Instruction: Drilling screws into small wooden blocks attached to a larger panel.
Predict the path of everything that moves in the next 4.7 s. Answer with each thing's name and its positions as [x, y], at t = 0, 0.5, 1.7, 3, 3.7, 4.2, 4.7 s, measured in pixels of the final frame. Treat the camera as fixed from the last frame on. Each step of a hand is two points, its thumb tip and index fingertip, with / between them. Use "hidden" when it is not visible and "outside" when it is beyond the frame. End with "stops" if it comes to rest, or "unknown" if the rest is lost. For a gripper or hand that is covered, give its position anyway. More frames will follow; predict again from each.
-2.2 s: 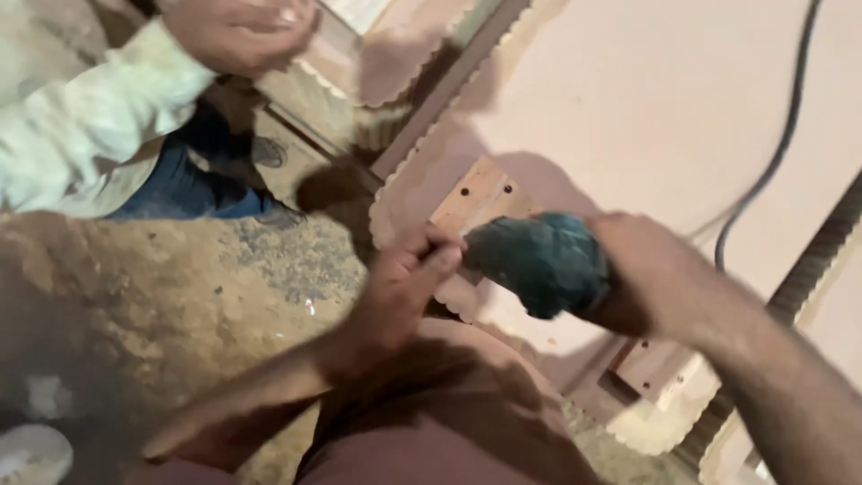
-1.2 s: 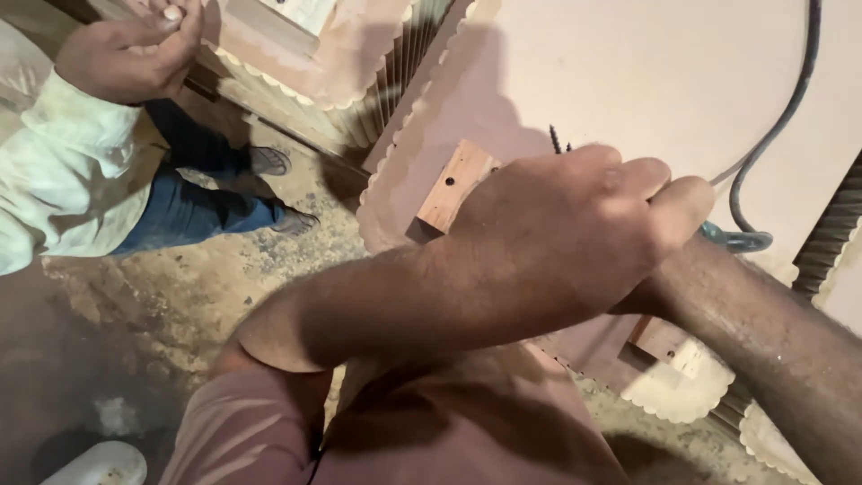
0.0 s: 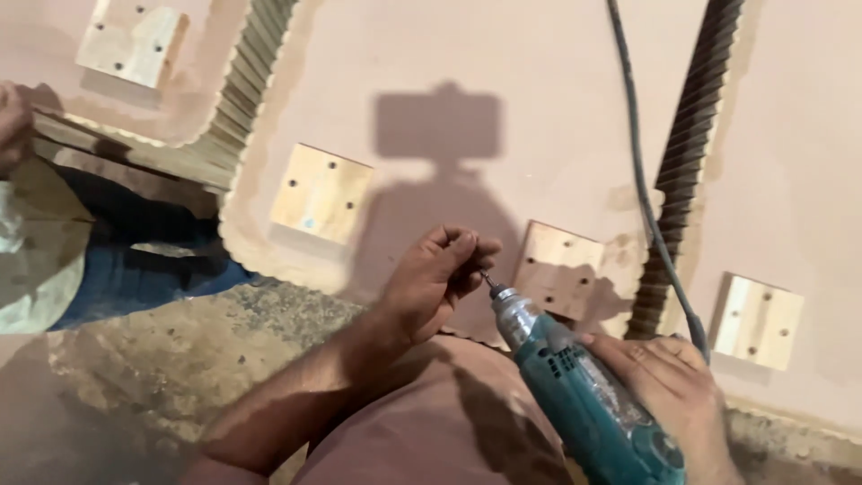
teal corded drill: [586, 397] [619, 402] [604, 333] [516, 223] [521, 230] [594, 314] [592, 376]
few black screws: hidden [475, 300] hidden hidden hidden hidden [428, 224]
black screw: [483, 276] [485, 285] [475, 248] hidden hidden [484, 240] [484, 240]
left hand: [464, 234]/[473, 239] [473, 265]/[479, 258] [466, 246]/[495, 252] [710, 174]/[695, 175] [724, 188]/[720, 167] [465, 190]/[474, 148] [420, 218]/[428, 191]
right hand: [613, 361]/[603, 334] [612, 401]/[608, 331] [593, 351]/[596, 287] [612, 135]/[630, 157] [640, 173]/[638, 218] [599, 334]/[579, 295] [596, 444]/[577, 321]

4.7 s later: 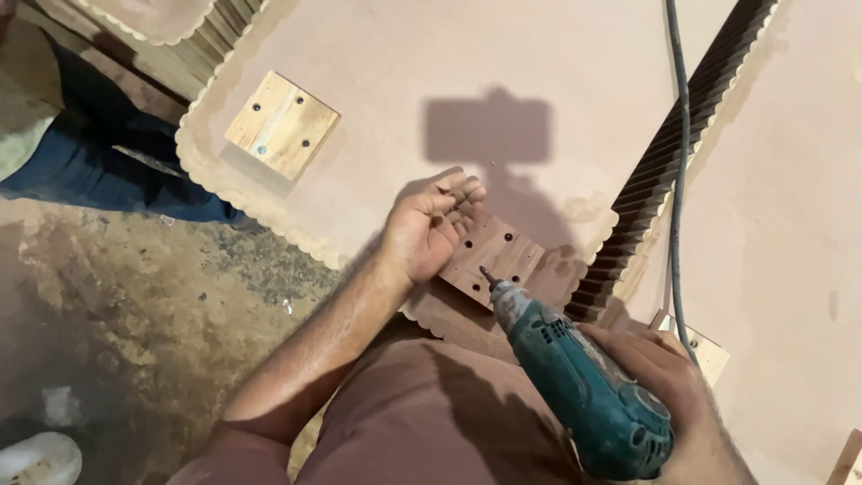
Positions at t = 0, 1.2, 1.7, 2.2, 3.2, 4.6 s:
teal corded drill: [587, 383] [592, 400] [577, 347] [569, 286] [690, 299] [566, 393]
few black screws: [455, 205] hidden hidden hidden [554, 199] [458, 209]
black screw: hidden [461, 272] [473, 247] [473, 246] hidden [454, 247]
left hand: [449, 197]/[463, 173] [456, 256]/[457, 264] [467, 253]/[482, 256] [462, 260]/[478, 255] [632, 265]/[635, 262] [448, 238]/[482, 188]
right hand: [578, 445]/[581, 329] [567, 416]/[583, 327] [554, 385]/[565, 292] [565, 336]/[550, 270] [591, 260]/[597, 276] [565, 412]/[564, 341]

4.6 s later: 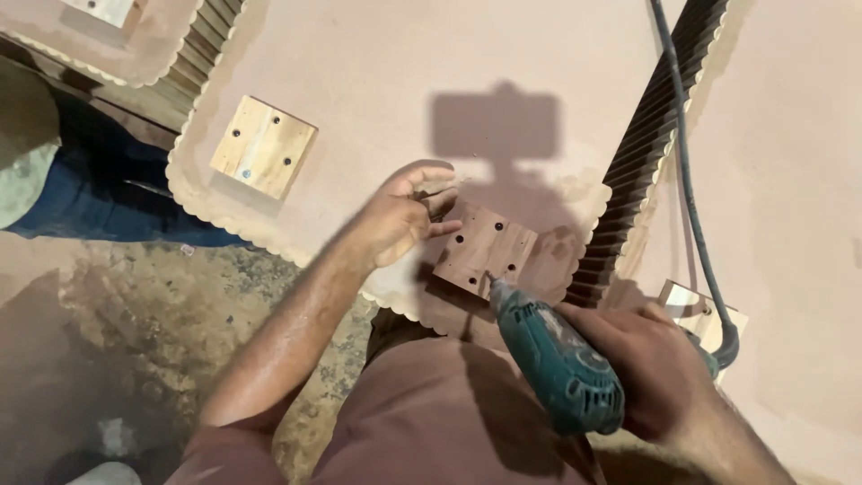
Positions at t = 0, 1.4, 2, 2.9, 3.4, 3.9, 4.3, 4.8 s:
teal corded drill: [563, 364] [519, 406] [499, 398] [578, 352] [535, 318] [512, 300] [518, 297] [532, 306]
black screw: hidden [408, 264] [399, 282] [443, 284] hidden hidden hidden hidden
left hand: [425, 227]/[452, 172] [396, 258]/[408, 255] [388, 265]/[402, 274] [444, 286]/[456, 294] [528, 324]/[534, 303] [520, 322]/[528, 309] [525, 324]/[535, 309] [476, 316]/[496, 283]
right hand: [565, 383]/[555, 312] [544, 405]/[538, 357] [527, 390]/[513, 341] [525, 382]/[523, 314] [512, 301]/[510, 292] [509, 325]/[517, 305] [517, 323]/[523, 297] [565, 320]/[544, 289]

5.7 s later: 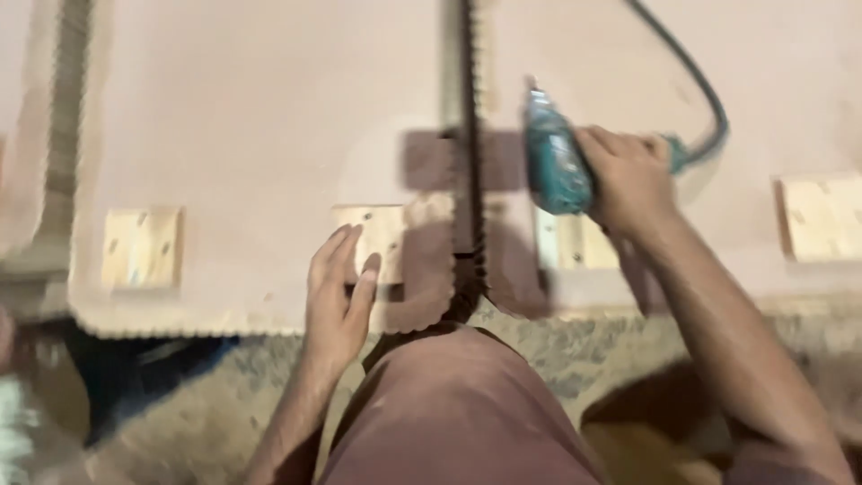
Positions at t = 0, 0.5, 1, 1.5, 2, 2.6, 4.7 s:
teal corded drill: [563, 164] [590, 167] stops
left hand: [373, 268]/[355, 230] [612, 395]/[614, 388] outside outside outside outside [795, 215]/[767, 212]
right hand: [580, 200]/[572, 136] [734, 344]/[756, 318] outside outside outside outside outside

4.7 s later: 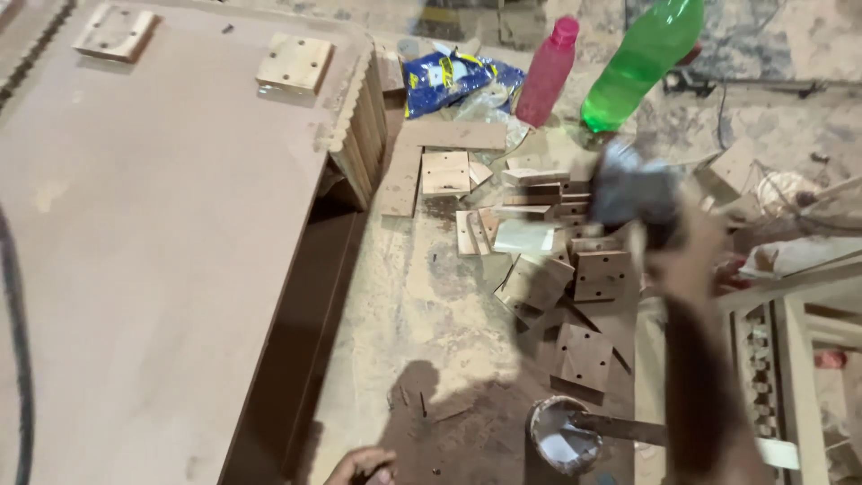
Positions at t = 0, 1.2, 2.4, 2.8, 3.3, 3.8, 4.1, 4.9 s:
orange snack packet of screws: [633, 191] outside outside outside outside outside outside outside
left hand: [382, 462]/[380, 448] outside outside outside outside outside outside outside
right hand: [644, 239]/[653, 209] outside outside outside outside outside outside outside

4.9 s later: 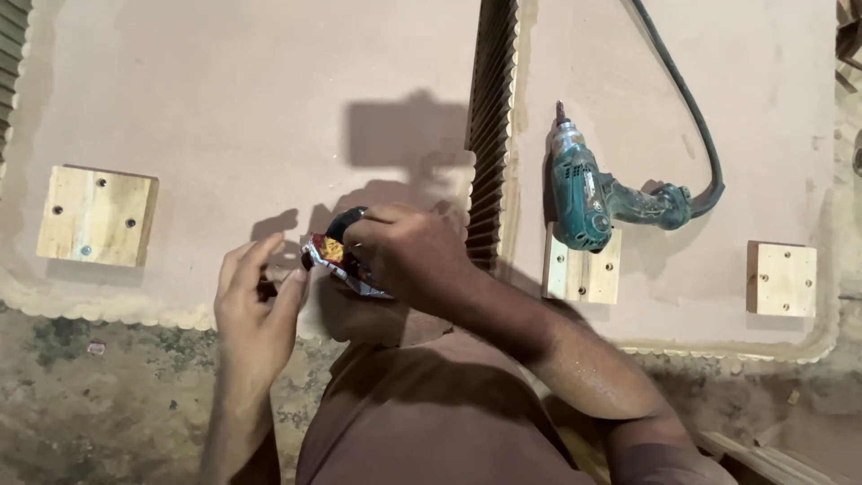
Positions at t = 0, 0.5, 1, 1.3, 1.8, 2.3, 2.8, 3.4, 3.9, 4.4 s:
teal corded drill: [595, 195] [595, 195] [595, 195] [603, 198] [568, 193] [689, 372] [718, 358] [762, 306] [678, 218] [538, 193]
orange snack packet of screws: [342, 253] [384, 248] stops
handful of black screws: hidden [338, 261] [350, 303] [443, 348] [503, 346] [542, 296] [565, 295] [592, 292] hidden hidden
black screw: hidden hidden hidden hidden hidden [547, 284] [569, 283] [593, 268] [531, 218] hidden
left hand: [300, 277]/[285, 243] [336, 277]/[346, 232] [325, 277]/[360, 276] [453, 318]/[461, 316] [501, 310]/[509, 309] [522, 262]/[537, 268] [544, 268]/[561, 270] [578, 261]/[590, 264] [540, 227]/[545, 228] [459, 221]/[472, 207]
right hand: [356, 240]/[353, 242] [384, 259]/[380, 256] [453, 287]/[451, 272] [647, 230]/[648, 183] [590, 219]/[576, 149] [683, 345]/[666, 318] [713, 338]/[693, 313] [750, 310]/[725, 261] [708, 243]/[636, 192] [587, 224]/[549, 220]

